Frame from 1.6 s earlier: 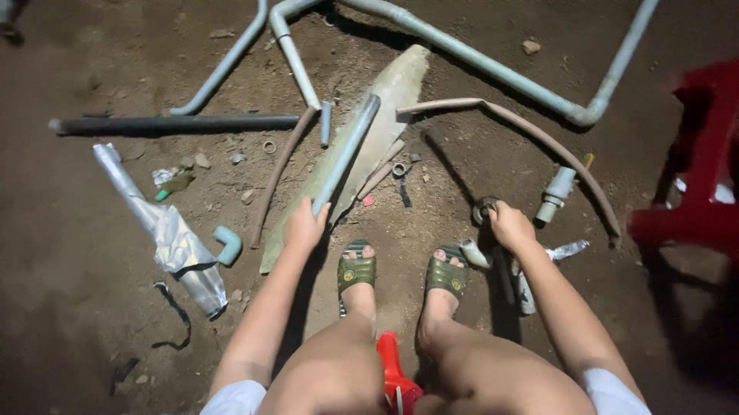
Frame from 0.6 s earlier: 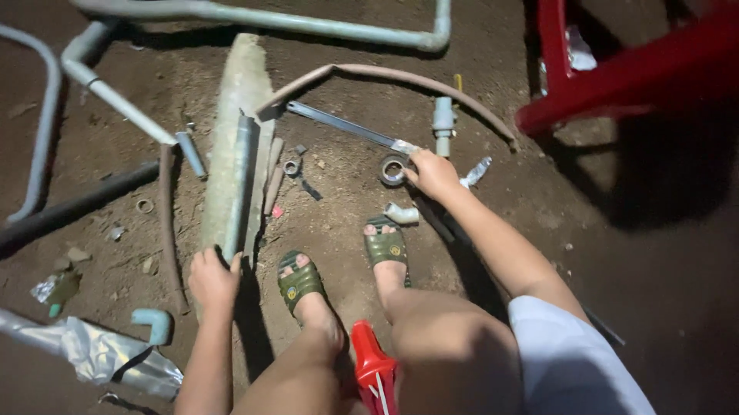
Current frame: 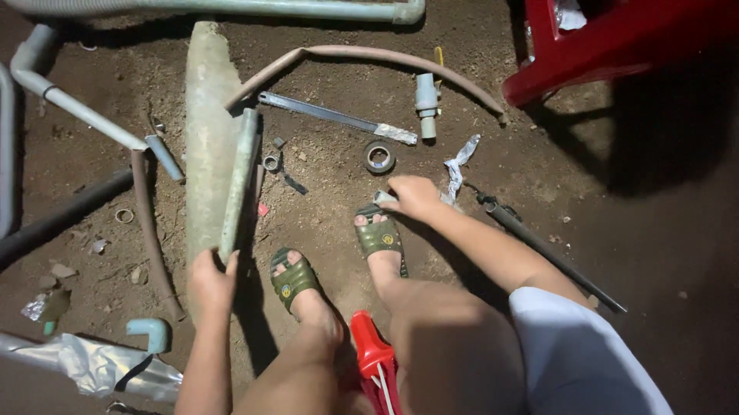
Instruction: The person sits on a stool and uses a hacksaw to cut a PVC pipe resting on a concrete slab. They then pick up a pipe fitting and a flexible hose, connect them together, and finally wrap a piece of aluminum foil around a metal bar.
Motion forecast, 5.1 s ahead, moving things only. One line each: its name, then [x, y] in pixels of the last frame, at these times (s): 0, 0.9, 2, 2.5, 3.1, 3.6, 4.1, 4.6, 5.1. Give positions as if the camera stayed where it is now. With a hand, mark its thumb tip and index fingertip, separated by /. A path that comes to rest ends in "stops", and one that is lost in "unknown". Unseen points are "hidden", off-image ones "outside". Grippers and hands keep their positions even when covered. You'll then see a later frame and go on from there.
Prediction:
straight gray PVC pipe: [238, 187] [178, 174] [163, 204] [152, 209] [126, 206] [134, 165] [175, 182] [193, 186] [192, 191]
light gray PVC elbow fitting: [386, 199] [358, 188] [311, 261] [304, 248] [299, 247] [327, 194] [333, 198] [329, 202] [327, 207]
short brown flexible hose: [148, 236] [148, 236] [148, 236] [148, 236] [148, 236] [148, 236] [148, 236] [148, 236] [160, 223]
left hand: [239, 255]/[216, 255] [215, 226]/[233, 231] [189, 229]/[222, 227] [205, 227]/[221, 218] [189, 227]/[220, 227] [207, 220]/[204, 227] [201, 242]/[193, 250] [208, 248]/[195, 252] [188, 285]/[172, 292]
right hand: [382, 206]/[396, 192] [348, 192]/[342, 188] [299, 302]/[305, 278] [289, 284]/[305, 269] [282, 285]/[290, 279] [318, 227]/[310, 205] [329, 227]/[315, 196] [322, 237]/[316, 203] [309, 244]/[307, 212]

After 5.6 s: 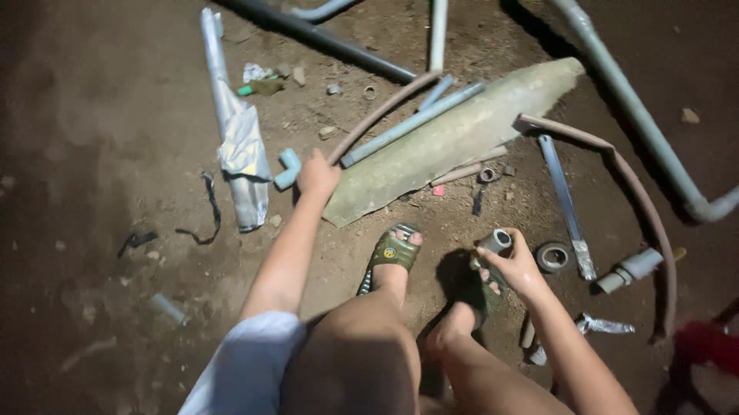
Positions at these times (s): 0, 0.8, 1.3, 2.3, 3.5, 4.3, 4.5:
light gray PVC elbow fitting: [494, 243] [725, 235] [724, 237] outside outside outside outside
short brown flexible hose: [375, 116] [585, 211] [590, 214] [640, 241] [691, 273] [687, 282] [685, 271]
left hand: [335, 169]/[317, 155] [443, 201]/[449, 184] [446, 194]/[452, 185] [442, 198]/[452, 184] [487, 239]/[495, 215] [478, 251]/[482, 226] [484, 242]/[487, 218]
right hand: [478, 248]/[498, 232] [724, 227]/outside [722, 228]/outside outside outside/[732, 230] outside/[726, 238] outside/[734, 226]

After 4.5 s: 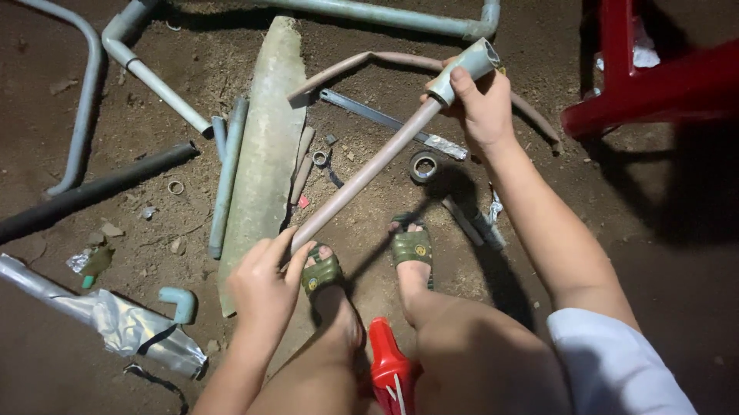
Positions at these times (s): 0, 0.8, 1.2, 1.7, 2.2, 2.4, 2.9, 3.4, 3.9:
light gray PVC elbow fitting: [464, 70] [422, 117] [410, 126] [415, 121] [344, 221] [338, 228] [316, 211] [321, 205] [358, 174]
short brown flexible hose: [365, 175] [321, 201] [301, 201] [297, 199] [280, 222] [278, 219] [272, 223] [268, 224] [259, 219]
left hand: [306, 245]/[289, 227] [217, 217]/[220, 198] [164, 206]/[186, 210] [148, 203]/[177, 211] [247, 223]/[255, 230] [248, 214]/[258, 219] [249, 220]/[259, 222] [246, 227]/[254, 231] [213, 230]/[227, 231]
right hand: [453, 73]/[445, 67] [413, 109]/[411, 131] [403, 119]/[400, 143] [407, 121]/[404, 129] [333, 234]/[323, 202] [327, 238]/[320, 210] [309, 224]/[303, 195] [309, 223]/[303, 190] [341, 192]/[343, 160]

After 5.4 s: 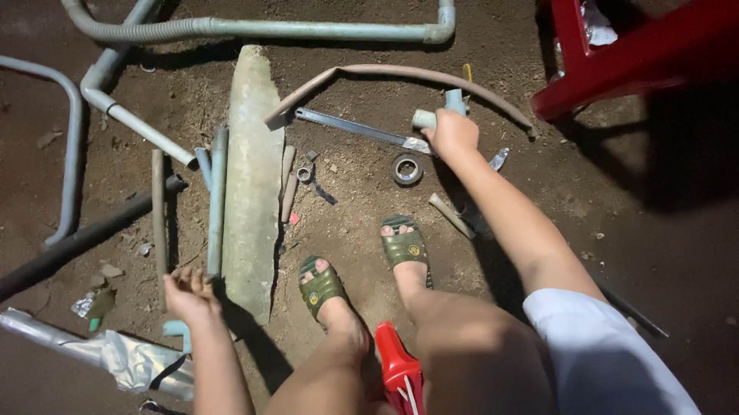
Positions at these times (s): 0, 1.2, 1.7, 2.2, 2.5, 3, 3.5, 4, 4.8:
metal saw blade: [364, 130] [364, 130] [355, 135] [357, 147] [351, 152] [347, 175] [339, 114] [328, 127] [339, 91]
short brown flexible hose: [159, 228] [143, 234] stops
left hand: [159, 275]/[172, 274] [184, 269]/[192, 267] [182, 271]/[191, 269] [179, 263]/[187, 262] [187, 258]/[193, 257] [198, 263]/[204, 263] [198, 262]/[203, 261] [211, 259]/[209, 258] [134, 382]/[107, 401]
right hand: [426, 131]/[439, 122] [433, 146]/[433, 147] [425, 140]/[427, 139] [413, 174]/[414, 163] [409, 175]/[411, 166] [406, 184]/[405, 169] [379, 164]/[381, 178] [385, 136]/[354, 175] [393, 135]/[395, 133]

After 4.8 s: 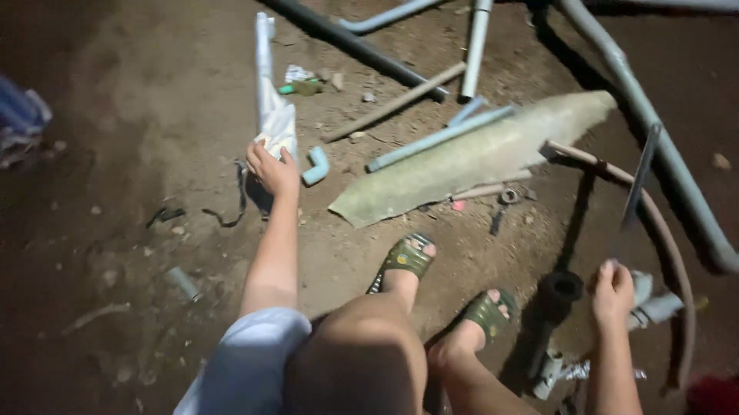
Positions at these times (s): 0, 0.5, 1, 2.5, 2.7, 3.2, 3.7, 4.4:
metal saw blade: [635, 196] [625, 219] [606, 185] [604, 205] stops
aluminum foil roll: [270, 115] [276, 119] [312, 126] [322, 111] [321, 108] [323, 124] [323, 123] [331, 119]
left hand: [284, 151]/[265, 141] [302, 141]/[296, 139] [393, 147]/[388, 141] [355, 130]/[367, 120] [358, 127]/[362, 126] [354, 98]/[355, 99] [351, 93]/[353, 96] [337, 87]/[336, 84]
right hand: [608, 265]/[606, 264] [615, 272]/[627, 276] [572, 194]/[590, 180] [377, 137]/[381, 134] [373, 133]/[375, 130] [373, 106]/[369, 104] [370, 140]/[364, 112] [478, 248]/[465, 215]

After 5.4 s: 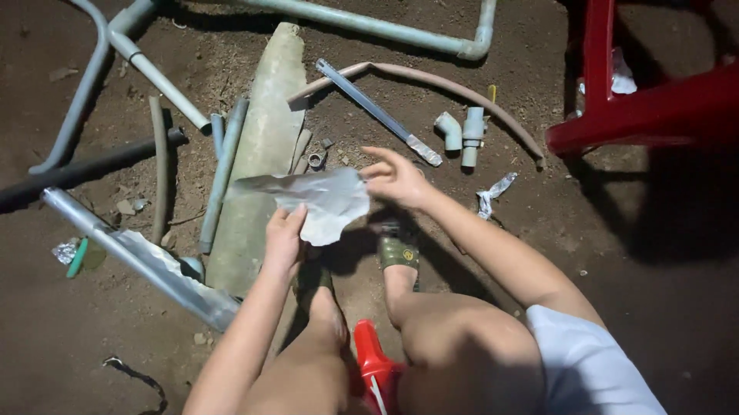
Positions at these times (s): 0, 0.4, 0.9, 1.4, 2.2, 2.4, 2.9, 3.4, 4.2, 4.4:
metal saw blade: [379, 113] [370, 116] [379, 92] [257, 139] [273, 124] [276, 120] [261, 137] [225, 149] [200, 160] [197, 160]
piece of aluminum foil: [312, 201] [289, 204] [289, 205] [301, 219] [312, 215] [315, 220] [328, 216] [309, 209] [302, 242] [298, 246]
left hand: [300, 205]/[298, 209] [280, 212]/[271, 206] [275, 210]/[275, 215] [302, 216]/[311, 241] [244, 254]/[300, 211] [304, 228]/[306, 205] [309, 217]/[302, 207] [272, 208]/[269, 203] [300, 214]/[293, 217] [296, 217]/[293, 220]
right hand: [367, 190]/[368, 142] [418, 155]/[425, 147] [401, 155]/[407, 152] [315, 222]/[320, 208] [315, 214]/[323, 201] [312, 214]/[320, 206] [319, 214]/[322, 206] [344, 238]/[356, 163] [311, 236]/[289, 234] [306, 236]/[280, 234]

